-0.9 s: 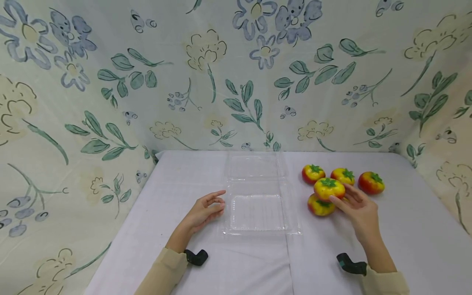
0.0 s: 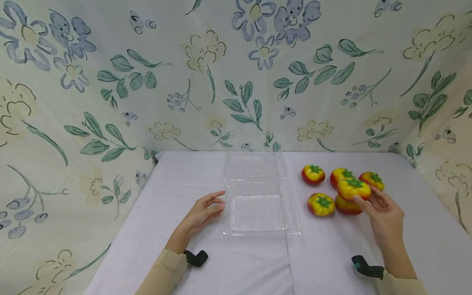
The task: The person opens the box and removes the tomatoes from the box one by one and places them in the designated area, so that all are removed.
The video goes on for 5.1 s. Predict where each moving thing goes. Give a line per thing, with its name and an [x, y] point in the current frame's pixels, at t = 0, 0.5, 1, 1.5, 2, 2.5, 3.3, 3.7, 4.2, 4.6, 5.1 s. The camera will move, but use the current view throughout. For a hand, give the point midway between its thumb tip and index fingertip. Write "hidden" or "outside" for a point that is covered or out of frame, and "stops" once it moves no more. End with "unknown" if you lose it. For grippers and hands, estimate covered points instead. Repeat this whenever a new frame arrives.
red and yellow tomato: [353, 189] [366, 190] [375, 193] [379, 195] [383, 197] [383, 199] [381, 204] stops
right hand: [369, 190] [382, 192] [391, 197] [394, 197] [397, 199] [398, 201] [396, 203] stops

